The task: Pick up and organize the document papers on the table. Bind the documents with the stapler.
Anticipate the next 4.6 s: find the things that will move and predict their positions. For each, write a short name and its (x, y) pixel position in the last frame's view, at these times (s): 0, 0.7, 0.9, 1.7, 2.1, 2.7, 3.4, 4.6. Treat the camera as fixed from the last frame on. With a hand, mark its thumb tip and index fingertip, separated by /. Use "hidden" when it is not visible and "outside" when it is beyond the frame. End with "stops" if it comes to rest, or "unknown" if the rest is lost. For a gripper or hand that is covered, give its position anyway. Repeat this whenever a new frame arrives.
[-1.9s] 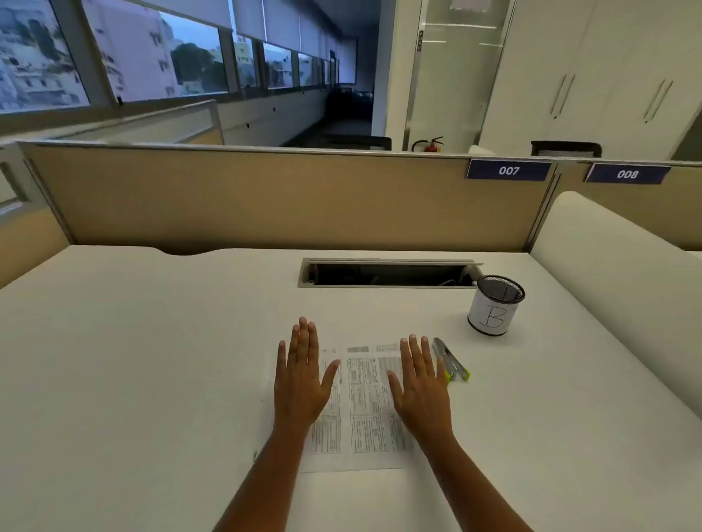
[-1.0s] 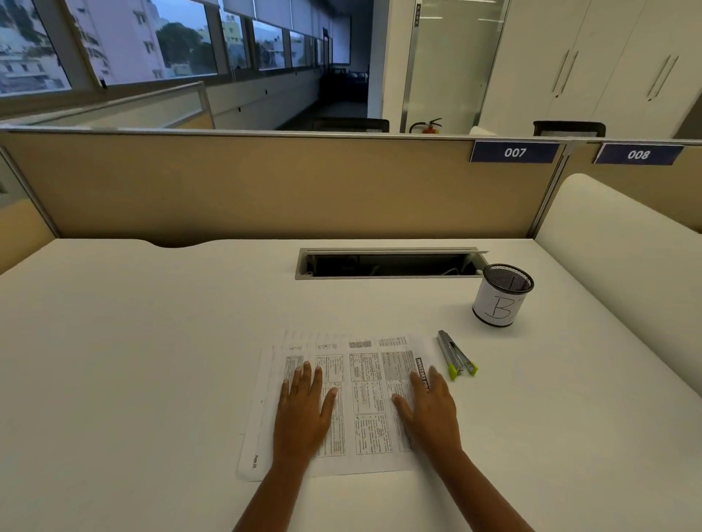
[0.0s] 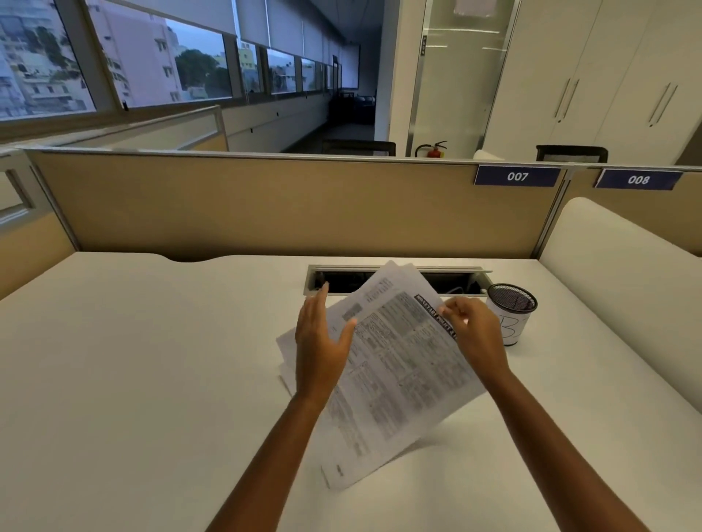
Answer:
stack of printed papers: (382, 367) (410, 346) (397, 345) (418, 297) (383, 316) (364, 324) (366, 350) (365, 358)
silver stapler with green tips: (464, 374) (464, 374) (464, 374) (464, 374) (464, 374) (464, 374) (464, 374) (448, 368)
left hand: (354, 319)/(326, 283) (361, 268)/(364, 269) (356, 268)/(362, 265) (325, 242)/(315, 249) (345, 261)/(351, 273) (350, 274)/(356, 274) (348, 295)/(344, 292) (330, 297)/(336, 303)
right hand: (441, 305)/(437, 314) (450, 262)/(479, 233) (453, 270)/(488, 250) (446, 261)/(458, 259) (371, 360)/(376, 356) (365, 356)/(360, 331) (393, 350)/(393, 320) (453, 369)/(434, 369)

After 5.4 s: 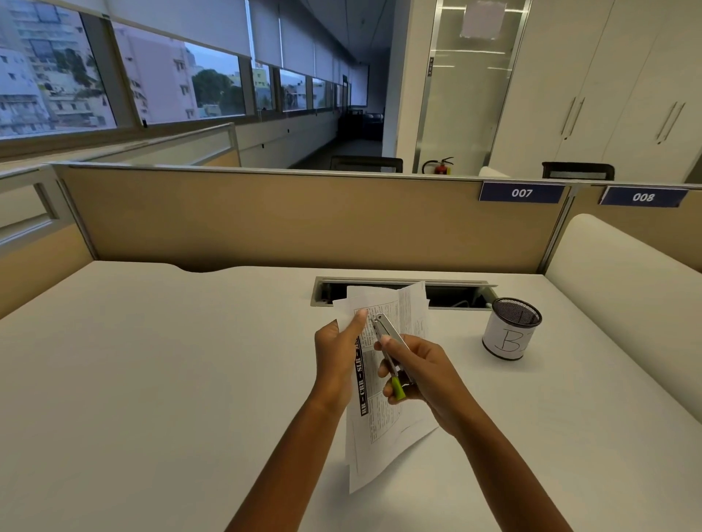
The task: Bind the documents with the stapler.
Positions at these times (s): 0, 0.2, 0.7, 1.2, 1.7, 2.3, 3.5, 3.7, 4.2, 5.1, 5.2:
stack of printed papers: (378, 389) (379, 391) (379, 393) (384, 395) (390, 396) (383, 396) (391, 402) (391, 399) (347, 325) (317, 339) (314, 343)
silver stapler with green tips: (392, 355) (391, 356) (397, 354) (395, 346) (403, 345) (402, 346) (400, 347) (403, 349) (388, 355) (418, 336) (418, 335)
left hand: (362, 306)/(375, 311) (366, 306)/(375, 311) (372, 318)/(370, 315) (366, 313)/(368, 317) (369, 311)/(371, 314) (374, 312)/(371, 315) (364, 314)/(365, 317) (353, 315)/(351, 315) (356, 331)/(349, 327) (379, 307)/(370, 300) (379, 306)/(370, 299)
right hand: (381, 335)/(372, 352) (381, 335)/(374, 348) (384, 332)/(379, 341) (387, 324)/(376, 341) (392, 323)/(384, 345) (385, 328)/(385, 334) (393, 321)/(375, 339) (380, 333)/(383, 340) (384, 359)/(380, 326) (402, 322)/(402, 297) (402, 318)/(401, 293)

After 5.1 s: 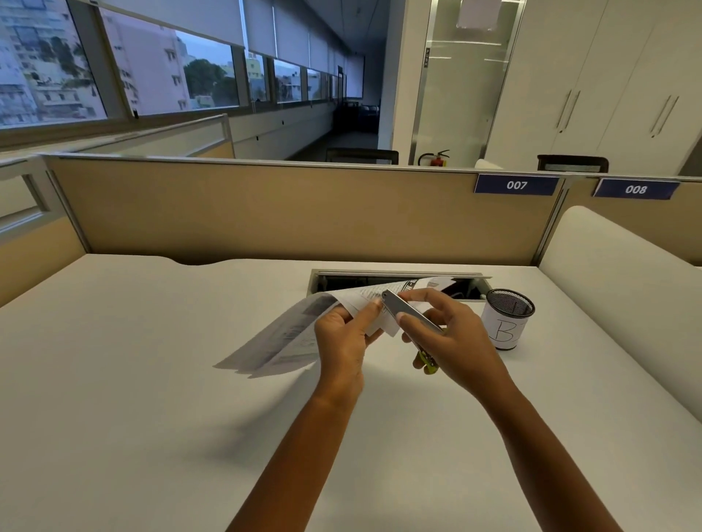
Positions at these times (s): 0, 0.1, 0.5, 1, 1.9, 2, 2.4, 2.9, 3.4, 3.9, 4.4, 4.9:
stack of printed papers: (313, 329) (310, 333) (302, 360) (294, 364) (287, 372) (287, 373) (291, 367) (307, 357) (302, 362) (296, 365) (294, 360) (298, 358)
silver stapler with green tips: (412, 324) (412, 322) (406, 321) (396, 320) (392, 322) (394, 323) (409, 322) (407, 331) (402, 325) (398, 321) (393, 318) (406, 324)
left hand: (374, 297)/(365, 290) (375, 296)/(365, 290) (376, 299)/(367, 291) (372, 298)/(366, 290) (373, 297)/(367, 288) (372, 299)/(370, 292) (369, 297)/(365, 294) (369, 288)/(373, 294) (375, 300)/(365, 293) (372, 293)/(375, 292) (371, 295)/(375, 297) (360, 295)/(355, 296)
right hand: (397, 311)/(397, 287) (396, 307)/(396, 283) (392, 307)/(393, 286) (384, 302)/(385, 288) (392, 298)/(394, 285) (394, 300)/(394, 286) (410, 296)/(396, 291) (399, 304)/(398, 293) (395, 302)/(393, 290) (397, 295)/(387, 286) (395, 301)/(384, 291) (405, 304)/(387, 312)

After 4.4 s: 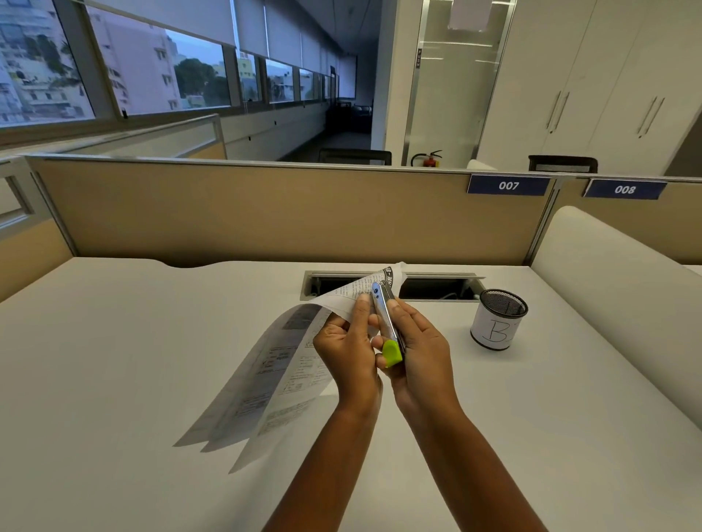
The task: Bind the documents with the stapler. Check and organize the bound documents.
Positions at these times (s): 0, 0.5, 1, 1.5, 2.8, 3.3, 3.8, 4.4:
stack of printed papers: (287, 365) (291, 363) (298, 358) (305, 351) (371, 332) (397, 343) (413, 351) (400, 363)
silver stapler with green tips: (387, 322) (401, 329) (449, 381) (455, 389) (493, 443) stops
left hand: (365, 298)/(369, 300) (354, 298)/(349, 299) (352, 306)/(354, 312) (354, 305)/(355, 310) (367, 271)/(347, 238) (367, 258)/(370, 268) (345, 269)/(358, 268) (344, 264)/(361, 293)
right hand: (389, 304)/(378, 295) (399, 307)/(381, 315) (454, 369)/(447, 357) (478, 452)/(462, 410) (413, 260)/(415, 266) (393, 244)/(395, 218) (372, 288)/(369, 272) (369, 291)/(369, 284)

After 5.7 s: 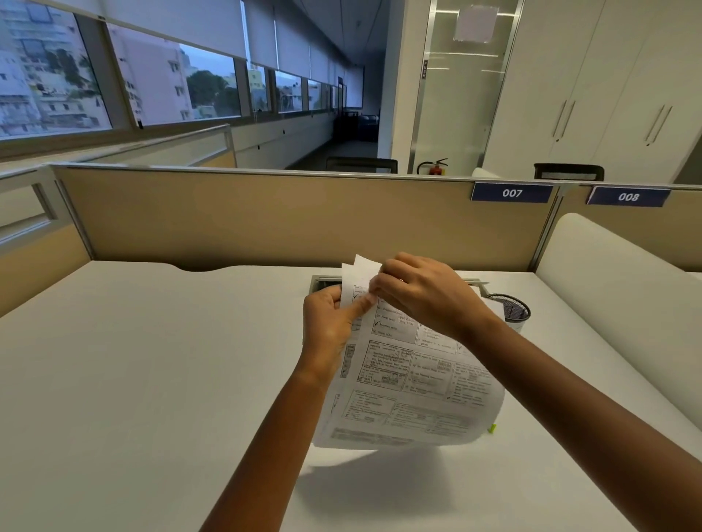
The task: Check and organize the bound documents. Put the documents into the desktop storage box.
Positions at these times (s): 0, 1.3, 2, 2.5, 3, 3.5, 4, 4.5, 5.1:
stack of printed papers: (406, 362) (403, 368) (384, 316) (375, 378) (371, 414) (371, 408) (372, 399) (372, 402) (370, 388)
left hand: (376, 288)/(371, 288) (382, 286)/(375, 287) (335, 256)/(330, 246) (307, 308)/(304, 306) (327, 371)/(319, 363) (322, 375)/(311, 360) (317, 372)/(302, 346) (310, 371)/(315, 368) (308, 357)/(319, 354)
right hand: (379, 295)/(378, 286) (380, 299)/(384, 288) (426, 255)/(429, 257) (425, 323)/(423, 323) (400, 395)/(400, 401) (457, 345)/(454, 350) (529, 298)/(523, 302) (499, 313)/(491, 312) (407, 342)/(403, 329)

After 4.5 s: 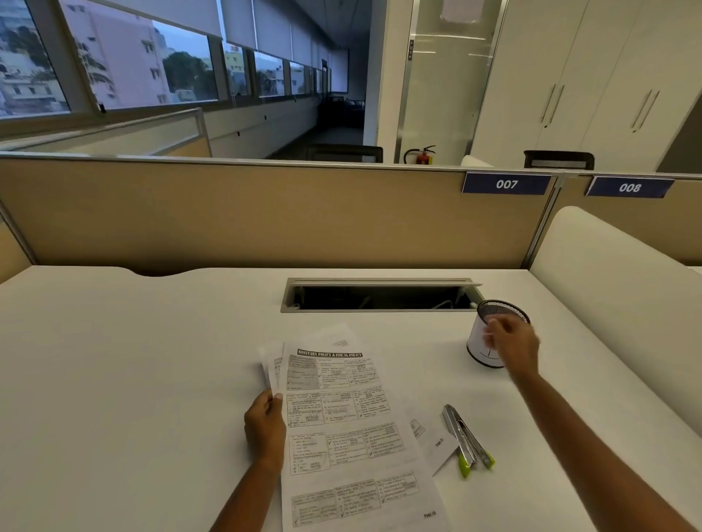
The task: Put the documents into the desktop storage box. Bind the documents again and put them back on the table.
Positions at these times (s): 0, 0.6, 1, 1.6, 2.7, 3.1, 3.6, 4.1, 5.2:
stack of printed papers: (351, 433) (347, 424) (367, 425) (346, 367) (346, 358) (329, 387) (333, 404) (341, 411) (365, 412)
silver stapler with green tips: (467, 441) (467, 441) (467, 441) (467, 441) (467, 441) (467, 441) (450, 432) (481, 347) (402, 252)
left hand: (278, 399)/(284, 394) (273, 388)/(286, 383) (292, 379)/(302, 389) (298, 330)/(253, 284) (296, 374)/(300, 360) (294, 328)/(303, 334) (302, 345)/(313, 350) (309, 352)/(320, 357) (328, 282)/(337, 293)
right hand: (495, 325)/(486, 324) (391, 367)/(386, 351) (412, 353)/(407, 359) (389, 367)/(391, 350) (404, 413)/(394, 394) (465, 422)/(429, 411) (451, 439)/(450, 425) (461, 324)/(465, 333) (363, 248)/(375, 257)

